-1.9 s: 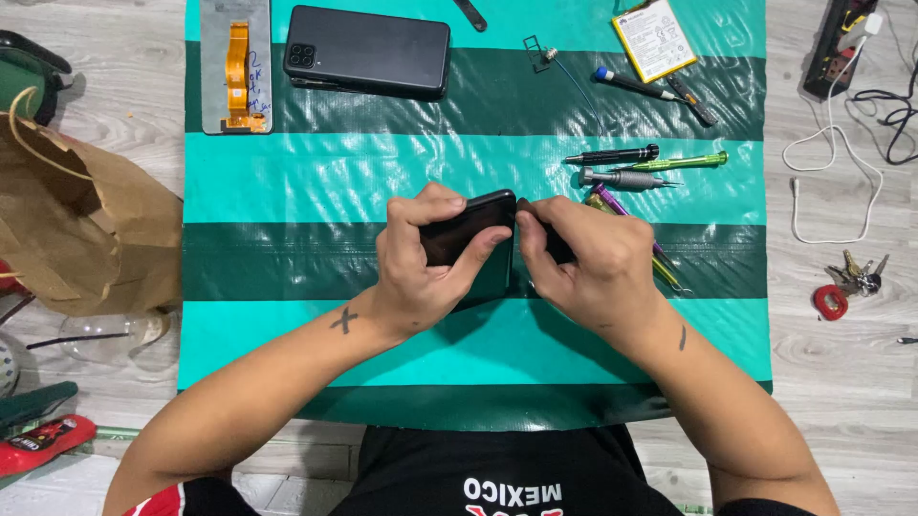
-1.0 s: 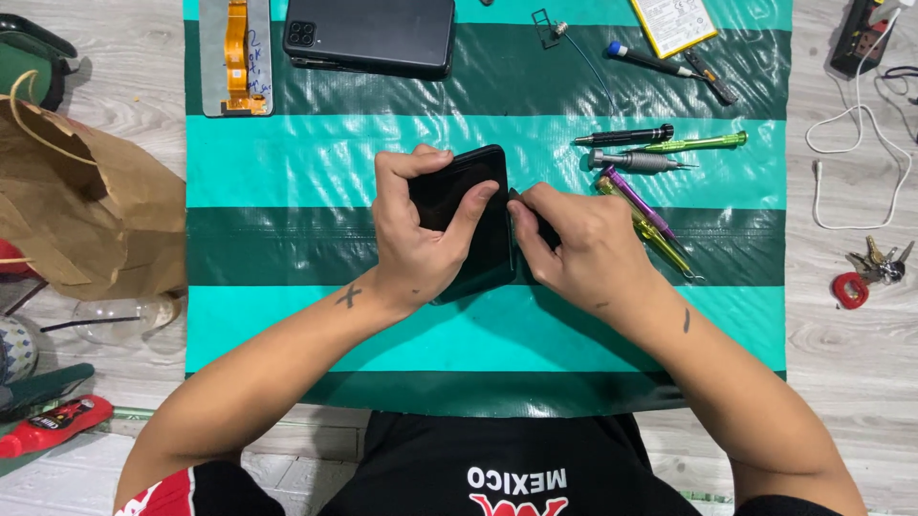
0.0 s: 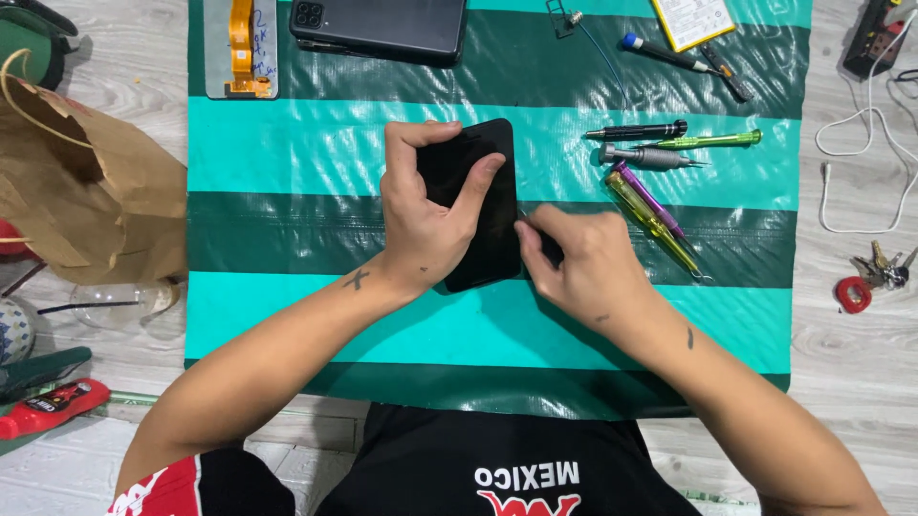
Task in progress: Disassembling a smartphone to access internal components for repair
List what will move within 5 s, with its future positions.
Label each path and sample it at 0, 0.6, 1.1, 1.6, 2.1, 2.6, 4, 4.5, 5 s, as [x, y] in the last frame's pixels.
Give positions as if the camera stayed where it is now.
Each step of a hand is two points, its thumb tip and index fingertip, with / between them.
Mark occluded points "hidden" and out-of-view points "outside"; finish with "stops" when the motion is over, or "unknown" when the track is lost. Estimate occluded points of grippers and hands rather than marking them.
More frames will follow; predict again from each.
black smartphone with dark screen: [472, 205] [473, 200] [469, 218] [476, 229] [475, 226] [475, 218] [470, 223] [464, 245] [468, 250]
black-handled flat metal pry tool: [551, 248] [580, 253] [559, 266] [570, 256] [569, 255] [575, 253] [578, 245] [595, 254] [601, 270]
left hand: [496, 156]/[450, 127] [492, 149]/[442, 107] [481, 152]/[448, 120] [502, 174]/[447, 143] [498, 184]/[453, 151] [510, 198]/[495, 165] [528, 215]/[519, 194] [527, 247]/[517, 226] [525, 252]/[520, 227]
right hand: [524, 229]/[526, 238] [547, 237]/[541, 237] [524, 248]/[523, 244] [527, 226]/[530, 226] [534, 217]/[533, 226] [541, 210]/[535, 215] [539, 210]/[542, 204] [540, 232]/[540, 241] [544, 235]/[549, 249]

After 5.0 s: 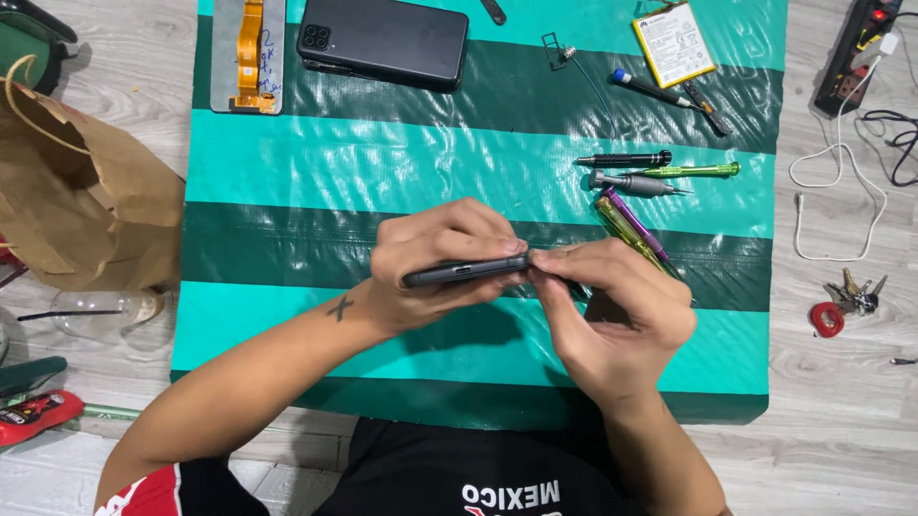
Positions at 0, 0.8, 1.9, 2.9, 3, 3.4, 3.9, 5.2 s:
black smartphone with dark screen: [468, 272] [480, 277] [480, 300] [512, 291] [521, 297] [525, 302] [535, 306] [473, 259]
black-handled flat metal pry tool: [591, 294] [602, 302] [566, 331] [588, 315] [598, 324] [604, 331] [616, 338] [580, 281]
left hand: [521, 276]/[517, 252] [523, 269]/[527, 255] [501, 316]/[525, 271] [517, 290]/[566, 261] [527, 289]/[573, 264] [527, 294]/[574, 269] [528, 288]/[580, 274] [484, 218]/[508, 190]
right hand: [538, 260]/[543, 273] [558, 251]/[551, 271] [502, 339]/[492, 310] [536, 314]/[532, 308] [549, 320]/[539, 320] [545, 340]/[534, 327] [554, 352]/[542, 339] [550, 245]/[541, 249]

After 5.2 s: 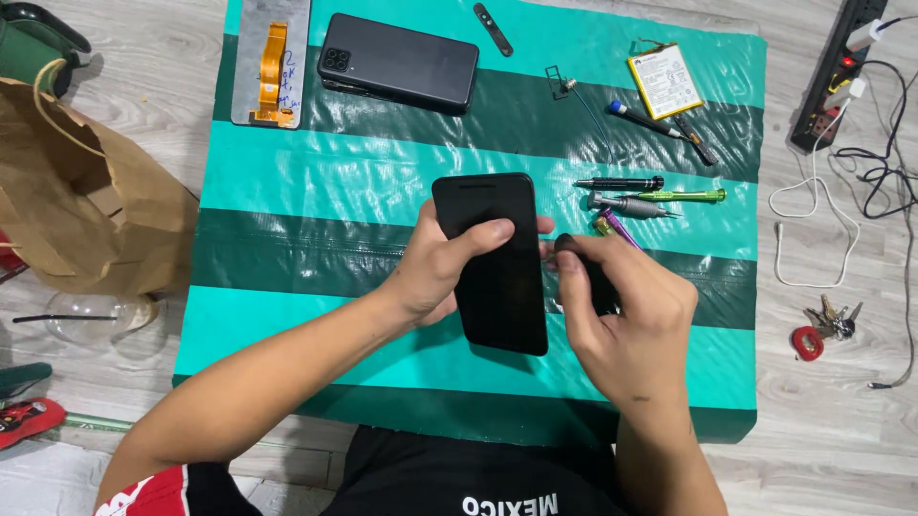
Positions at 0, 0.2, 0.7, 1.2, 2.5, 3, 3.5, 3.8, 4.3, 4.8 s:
black smartphone with dark screen: [495, 264] [490, 268] [492, 262] [492, 263] [477, 247] [480, 249] [469, 242] [471, 242] [479, 260] [483, 261]
black-handled flat metal pry tool: [598, 284] [599, 288] [598, 292] [582, 285] [560, 290] [562, 289] [545, 280] [554, 282] [579, 296] [603, 285]
left hand: [509, 225]/[527, 202] [498, 225]/[523, 207] [512, 226]/[524, 204] [518, 235]/[531, 220] [524, 252]/[526, 229] [527, 255]/[530, 231] [508, 234]/[514, 216] [515, 234]/[518, 221] [478, 185]/[500, 187] [481, 180]/[504, 198]
right hand: [570, 251]/[562, 255] [568, 254]/[556, 242] [570, 256]/[563, 266] [555, 246]/[551, 258] [544, 250]/[537, 241] [544, 246]/[540, 234] [528, 241]/[527, 234] [534, 242]/[532, 239] [551, 262]/[541, 261] [573, 255]/[580, 252]

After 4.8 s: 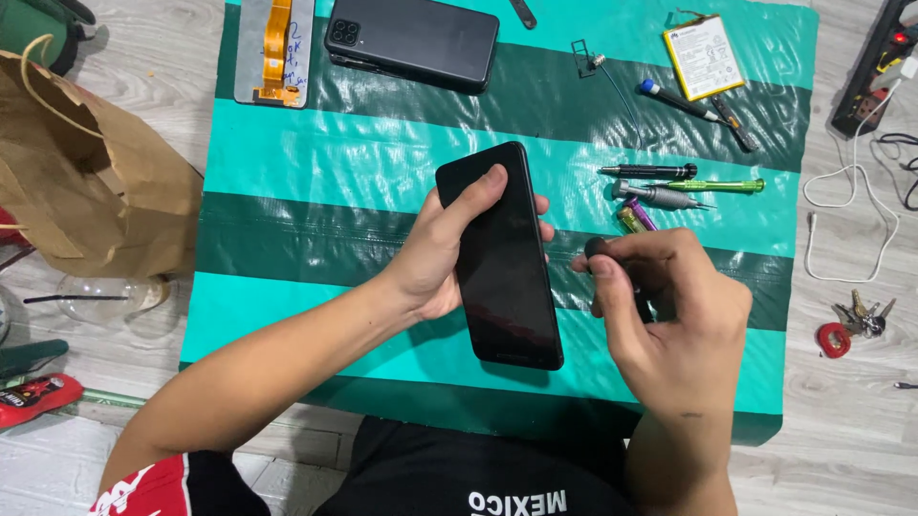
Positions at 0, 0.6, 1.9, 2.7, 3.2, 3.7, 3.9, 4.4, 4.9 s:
black smartphone with dark screen: [501, 258] [500, 240] [503, 271] [501, 269] [510, 280] [513, 280] [514, 279] [517, 288] [520, 296]
black-handled flat metal pry tool: [635, 291] [616, 297] [645, 328] [646, 325] [649, 312] [646, 321] [646, 321] [650, 329] [645, 341]
left hand: [502, 169]/[525, 188] [480, 203]/[524, 189] [531, 291]/[557, 252] [531, 288]/[555, 246] [543, 293]/[564, 251] [547, 295]/[569, 255] [545, 294]/[572, 255] [552, 293]/[577, 260] [557, 299]/[581, 272]
right hand: [602, 256]/[611, 253] [588, 263]/[587, 258] [601, 297]/[615, 274] [598, 296]/[612, 278] [606, 288]/[611, 268] [601, 292]/[607, 278] [605, 292]/[606, 278] [600, 295]/[607, 275] [593, 299]/[602, 285]

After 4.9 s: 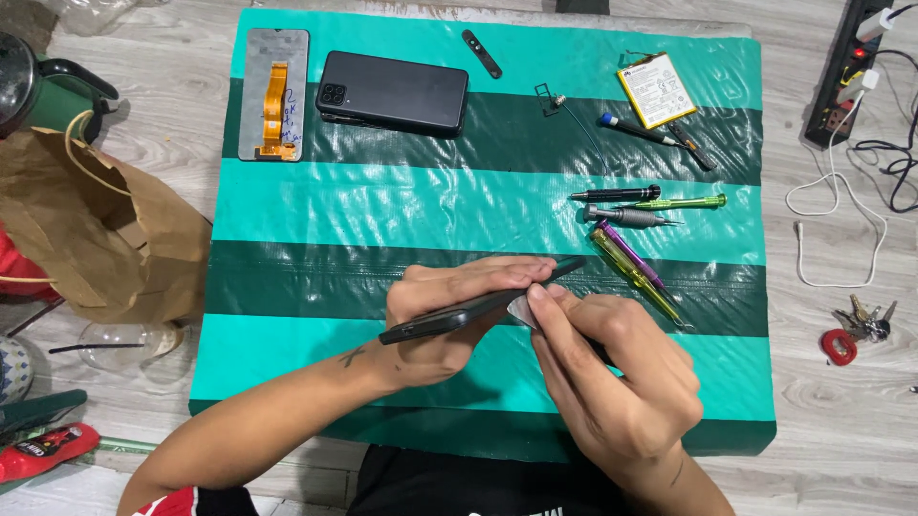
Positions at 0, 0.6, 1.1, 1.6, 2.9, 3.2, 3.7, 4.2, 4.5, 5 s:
black smartphone with dark screen: [476, 308] [483, 316] [486, 285] [492, 300] [506, 304] [505, 305] [504, 304] [502, 304] [498, 299] [483, 286]
black-handled flat metal pry tool: [581, 338] [573, 346] [602, 300] [606, 294] [587, 323] [586, 325] [586, 323] [584, 324] [579, 323] [564, 314]
left hand: [509, 308]/[526, 283] [475, 356]/[534, 286] [513, 296]/[530, 251] [499, 279]/[523, 240] [527, 307]/[551, 263] [529, 307]/[551, 264] [524, 307]/[550, 264] [525, 307]/[551, 269] [527, 305]/[548, 263] [527, 294]/[542, 260]
right hand: [537, 306]/[539, 292] [536, 320]/[532, 301] [578, 286]/[584, 274] [574, 277]/[570, 252] [566, 281]/[559, 276] [564, 282]/[558, 277] [564, 278]/[558, 273] [562, 281]/[555, 275] [559, 283]/[549, 272] [553, 287]/[543, 270]

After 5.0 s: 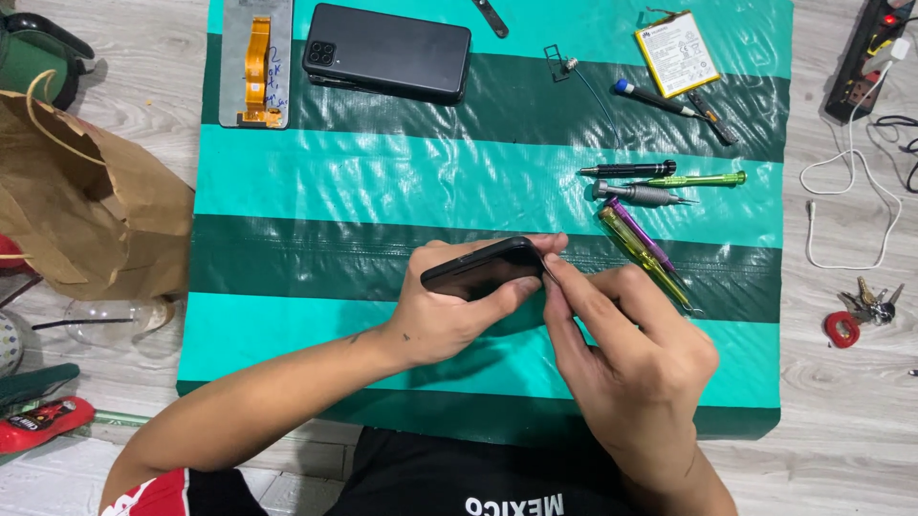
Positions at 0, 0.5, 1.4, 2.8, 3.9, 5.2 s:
black smartphone with dark screen: [485, 272] [483, 261] [498, 252] [569, 228] [500, 302] [504, 307]
black-handled flat metal pry tool: [574, 305] [567, 296] [618, 294] [677, 308] [618, 334] [610, 329]
left hand: [533, 282]/[551, 244] [528, 270]/[543, 232] [539, 254]/[551, 218] [443, 211]/[528, 227] [529, 303]/[547, 279] [549, 322]/[571, 273]
right hand: [562, 275]/[552, 257] [552, 266]/[551, 250] [595, 264]/[587, 244] [663, 260]/[680, 258] [583, 297]/[589, 302] [572, 293]/[581, 294]

